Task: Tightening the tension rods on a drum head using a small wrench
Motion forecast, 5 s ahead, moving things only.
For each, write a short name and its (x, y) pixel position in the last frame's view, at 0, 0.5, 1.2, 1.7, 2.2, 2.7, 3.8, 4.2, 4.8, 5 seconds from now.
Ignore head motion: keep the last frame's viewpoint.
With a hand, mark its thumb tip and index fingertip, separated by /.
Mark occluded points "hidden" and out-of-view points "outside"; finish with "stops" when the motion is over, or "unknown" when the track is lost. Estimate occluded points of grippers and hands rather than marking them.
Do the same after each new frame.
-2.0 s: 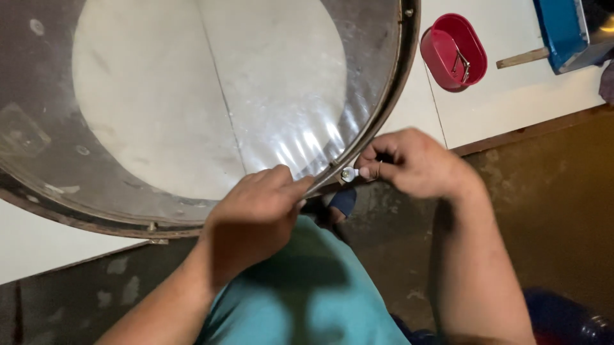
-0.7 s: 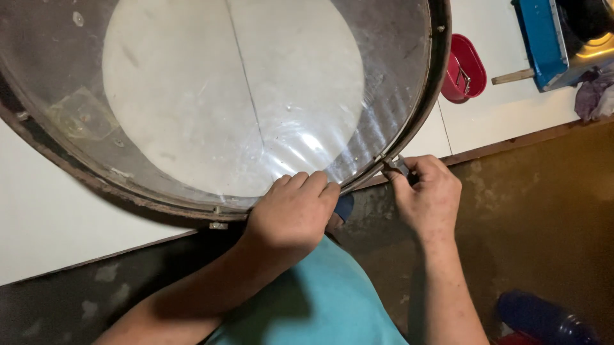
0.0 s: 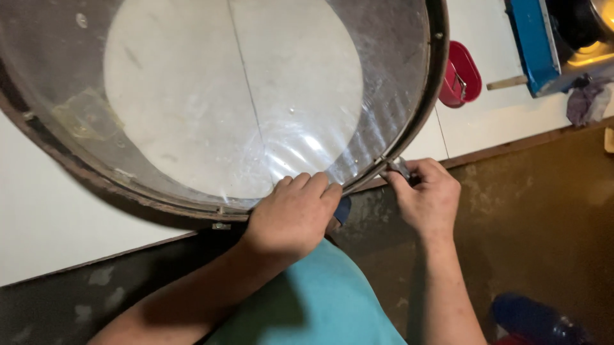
large drum with clear head: (221, 86) (218, 81) (219, 73) stops

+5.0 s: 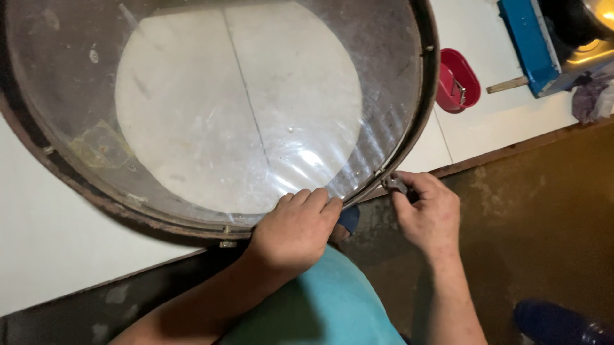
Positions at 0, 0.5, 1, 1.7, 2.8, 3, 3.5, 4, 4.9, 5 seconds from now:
small silver wrench: (400, 186) (409, 185) (404, 183) (410, 186) (401, 191) (388, 189) (389, 193) (402, 195) (398, 187) (399, 187)
right hand: (395, 189)/(396, 179) (391, 189)/(406, 176) (392, 190)/(399, 179) (402, 189)/(406, 178) (378, 192)/(383, 185) (372, 186)/(380, 189) (374, 188)/(383, 188) (387, 187)/(392, 184) (387, 179)/(396, 175) (388, 177)/(397, 176)

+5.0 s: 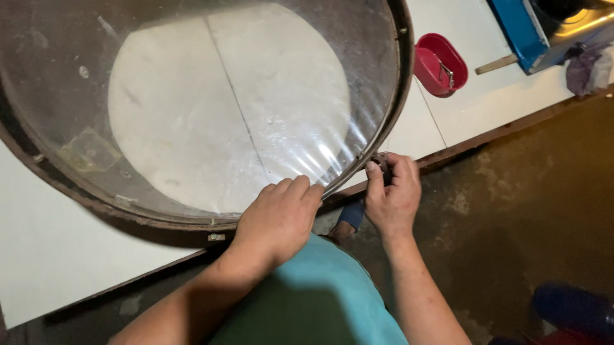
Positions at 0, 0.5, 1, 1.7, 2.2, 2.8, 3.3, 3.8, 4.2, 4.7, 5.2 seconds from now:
large drum with clear head: (205, 96) (207, 92) (228, 70) (263, 64) (267, 82) (236, 103) (217, 125) (261, 121) (258, 98) (282, 108) (263, 121)
small silver wrench: (384, 169) (468, 149) (410, 150) (435, 107) (430, 152) (438, 143) (398, 88) (408, 95) (436, 118) (393, 187) (379, 194)
metal tension rod: (377, 159) (442, 181) (419, 128) (402, 88) stops
metal tension rod: hidden hidden hidden (546, 165) (546, 165) (546, 165) (546, 165) (546, 165) (546, 165) (546, 165) (436, 155)
left hand: (310, 202)/(315, 201) (305, 211)/(312, 205) (319, 202)/(315, 199) (281, 216)/(259, 206) (287, 200)/(226, 227) (229, 239)/(182, 238) (200, 267)/(151, 274) (235, 262)/(148, 280) (222, 230)/(126, 272) (356, 188)/(360, 165) (358, 189)/(360, 170)
right hand: (372, 160)/(381, 158) (463, 145)/(465, 146) (397, 153)/(403, 162) (428, 111)/(424, 117) (415, 145)/(420, 149) (434, 137)/(422, 129) (396, 71)/(380, 80) (382, 104)/(392, 107) (442, 133)/(424, 123) (408, 195)/(394, 199) (388, 203)/(377, 207)

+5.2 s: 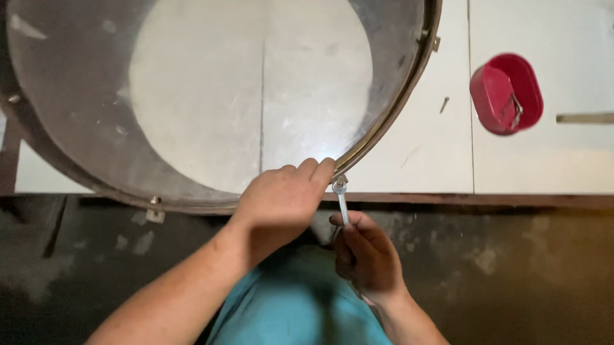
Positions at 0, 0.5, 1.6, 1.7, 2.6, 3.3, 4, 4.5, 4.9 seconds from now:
large drum with clear head: (225, 81) (224, 81) (235, 94) (231, 92) (231, 90) (235, 89) (227, 86) (221, 82) (233, 89)
small silver wrench: (343, 208) (341, 206) (388, 197) (360, 215) (334, 202) (358, 186) (340, 208) (340, 201) (359, 179)
metal tension rod: (341, 183) (335, 169) (340, 181) (340, 181) (344, 180) (341, 182) (341, 183) (343, 180) (343, 177)
left hand: (310, 193)/(323, 173) (310, 187)/(337, 155) (314, 192)/(336, 165) (308, 191)/(334, 163) (303, 190)/(338, 165) (310, 196)/(337, 161) (297, 189)/(336, 163) (313, 191)/(337, 157) (304, 196)/(335, 158)
right hand: (348, 222)/(336, 221) (338, 221)/(329, 221) (395, 209)/(385, 218) (369, 234)/(364, 227) (328, 211)/(322, 240) (386, 188)/(384, 203) (344, 221)/(338, 235) (335, 214)/(330, 226) (369, 180)/(392, 189)

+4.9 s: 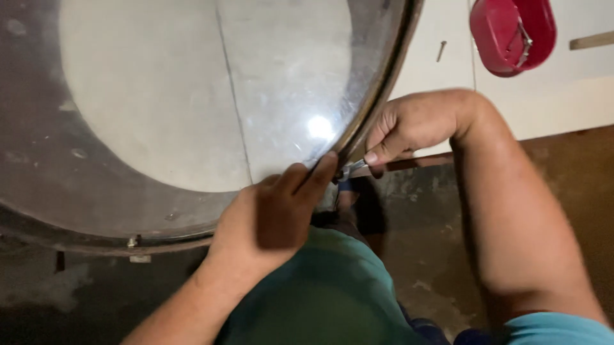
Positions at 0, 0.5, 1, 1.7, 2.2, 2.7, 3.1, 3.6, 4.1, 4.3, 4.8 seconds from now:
large drum with clear head: (190, 96) (180, 101) (175, 96) (170, 92) (160, 92) (157, 89) (160, 96) (156, 99) (148, 99) stops
small silver wrench: (359, 167) (344, 197) (344, 192) (365, 189) (338, 198) (338, 194) (363, 182) (375, 182) (347, 195) (343, 200) (358, 184)
left hand: (302, 203)/(330, 156) (295, 198)/(332, 164) (308, 201)/(328, 159) (282, 214)/(303, 176) (272, 218)/(282, 221) (282, 217)/(284, 213) (287, 214)/(288, 208) (276, 216)/(279, 212) (278, 215)/(278, 216) (274, 215)/(278, 220) (296, 223)/(285, 214)
right hand: (370, 166)/(397, 172) (351, 209)/(341, 224) (343, 208)/(345, 223) (377, 199)/(368, 208) (339, 212)/(331, 234) (336, 209)/(331, 236) (372, 188)/(371, 205) (384, 185)/(379, 202) (348, 203)/(339, 231) (345, 211)/(343, 242) (358, 199)/(358, 215)

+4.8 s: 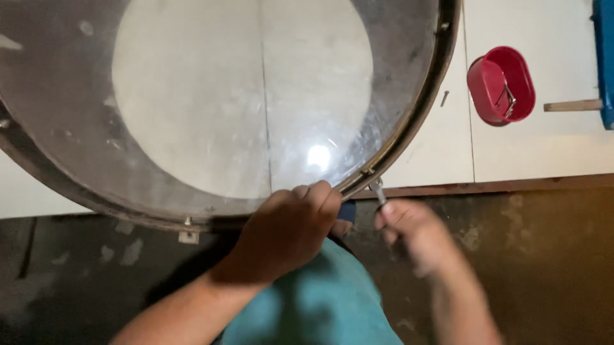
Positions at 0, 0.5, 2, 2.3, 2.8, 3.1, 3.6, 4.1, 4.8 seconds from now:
large drum with clear head: (228, 94) (242, 99) (237, 103) (235, 104) (238, 103) (233, 101) (247, 104) (237, 104) (243, 102)
small silver wrench: (381, 196) (410, 178) (407, 193) (377, 202) (369, 206) (384, 192) (395, 184) (374, 199) (384, 187)
left hand: (334, 220)/(326, 211) (322, 217)/(318, 212) (321, 213)/(316, 212) (313, 212)/(321, 214) (316, 207)/(322, 214) (320, 209)/(324, 209) (308, 214)/(319, 216) (318, 215)/(327, 205) (321, 208)/(331, 205)
right hand: (381, 209)/(379, 225) (415, 180)/(421, 196) (421, 208)/(416, 191) (388, 235)/(385, 210) (368, 229)/(374, 203) (399, 223)/(386, 192) (426, 187)/(405, 171) (384, 234)/(379, 210) (405, 221)/(388, 188)

